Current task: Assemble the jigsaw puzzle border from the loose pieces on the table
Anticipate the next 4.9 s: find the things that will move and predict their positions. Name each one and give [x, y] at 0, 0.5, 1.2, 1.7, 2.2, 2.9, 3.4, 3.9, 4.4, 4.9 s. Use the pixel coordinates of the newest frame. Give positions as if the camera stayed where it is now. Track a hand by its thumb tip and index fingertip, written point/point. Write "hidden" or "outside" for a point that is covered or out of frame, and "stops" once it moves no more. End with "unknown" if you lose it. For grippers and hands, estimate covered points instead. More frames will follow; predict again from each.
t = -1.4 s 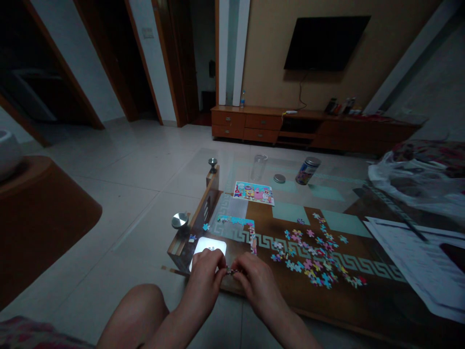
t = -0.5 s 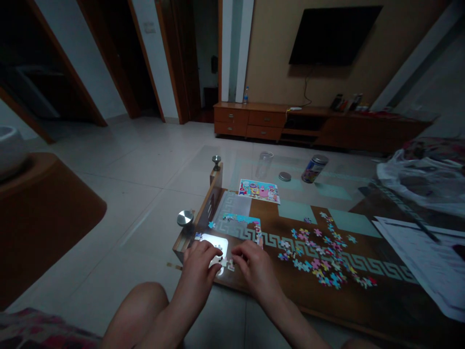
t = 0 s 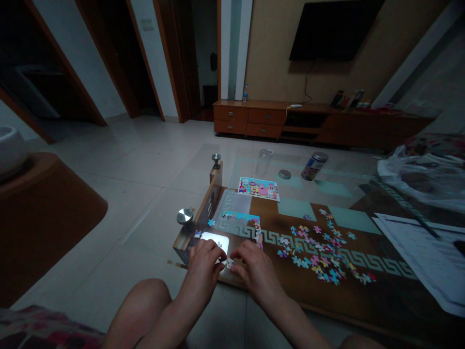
left hand: [217, 262]/[226, 262] [216, 262]/[224, 261] [215, 265]/[225, 263] [218, 263]/[225, 262] [215, 278]/[229, 263] [213, 282]/[231, 264] [206, 288]/[226, 264] [206, 287]/[227, 261] [204, 288]/[215, 265] [209, 295]/[225, 266]
right hand: [236, 267]/[231, 260] [236, 265]/[230, 260] [236, 266]/[232, 260] [235, 267]/[232, 260] [235, 267]/[232, 259] [236, 267]/[230, 260] [241, 275]/[232, 267] [240, 282]/[232, 272] [240, 291]/[230, 276] [297, 252]/[285, 250]

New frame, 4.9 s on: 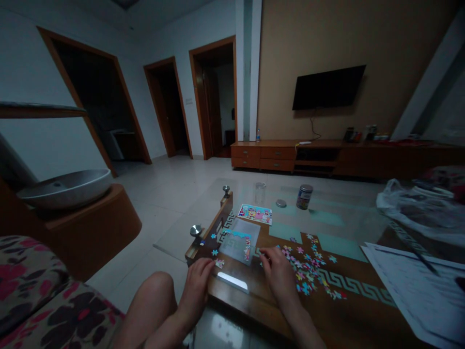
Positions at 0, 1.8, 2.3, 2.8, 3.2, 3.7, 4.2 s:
right hand: [264, 254]/[257, 254] [339, 283]/[330, 279] [328, 258]/[322, 257] [307, 247]/[300, 244] [323, 254]/[317, 251] [299, 250]/[300, 250] [299, 252]/[295, 249]

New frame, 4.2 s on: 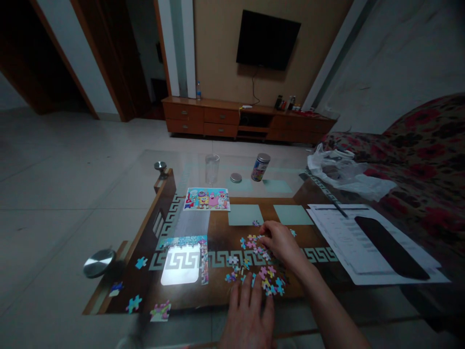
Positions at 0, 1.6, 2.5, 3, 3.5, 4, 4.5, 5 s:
left hand: [278, 340]/[270, 294] [203, 331]/[210, 291] [204, 334]/[208, 290] [202, 331]/[206, 291] [202, 332]/[206, 292] [201, 327]/[206, 286] stops

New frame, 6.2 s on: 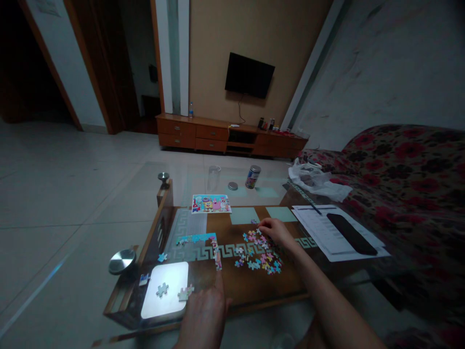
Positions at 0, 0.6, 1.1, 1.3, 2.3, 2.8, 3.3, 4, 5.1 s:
left hand: [221, 303]/[220, 268] [220, 303]/[220, 273] [221, 303]/[222, 271] [221, 302]/[221, 269] [229, 309]/[229, 281] [250, 305]/[250, 279] [266, 295]/[268, 276] [265, 292]/[265, 274] [264, 290]/[267, 274]
right hand: [261, 228]/[259, 230] [261, 228]/[259, 229] [261, 228]/[259, 230] [261, 228]/[259, 230] [264, 227]/[262, 227] [289, 235]/[285, 230] [307, 253]/[303, 242] [310, 269]/[300, 256] [300, 275]/[289, 261]

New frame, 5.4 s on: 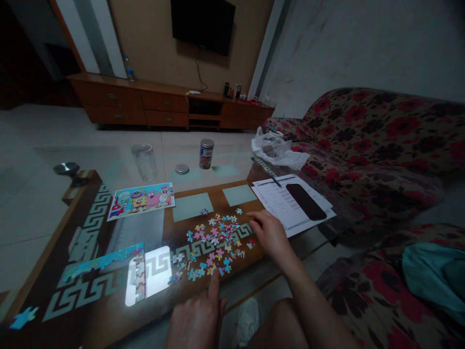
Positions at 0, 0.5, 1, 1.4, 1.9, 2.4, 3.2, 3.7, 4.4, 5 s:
left hand: [209, 299]/[215, 273] [208, 303]/[217, 274] [208, 306]/[216, 274] [209, 306]/[216, 273] [210, 306]/[216, 273] [214, 308]/[217, 272] [214, 307]/[217, 271] [213, 309]/[217, 273] [214, 310]/[217, 273] [218, 309]/[218, 273]
right hand: [254, 221]/[246, 216] [245, 218]/[238, 215] [249, 220]/[240, 211] [244, 219]/[241, 218] [251, 221]/[245, 217] stops

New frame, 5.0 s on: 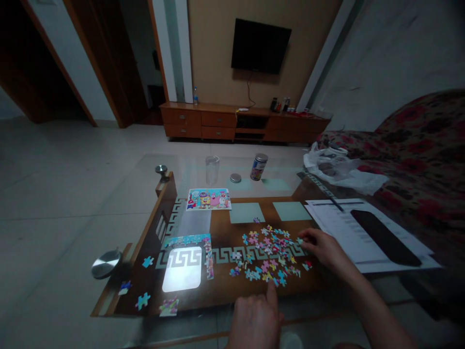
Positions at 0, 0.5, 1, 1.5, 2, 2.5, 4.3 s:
right hand: [303, 244]/[299, 238] [308, 245]/[301, 239] [301, 244]/[296, 240] [294, 243]/[293, 245] [291, 237]/[286, 233] [295, 240]/[293, 239] [272, 233]/[262, 230]

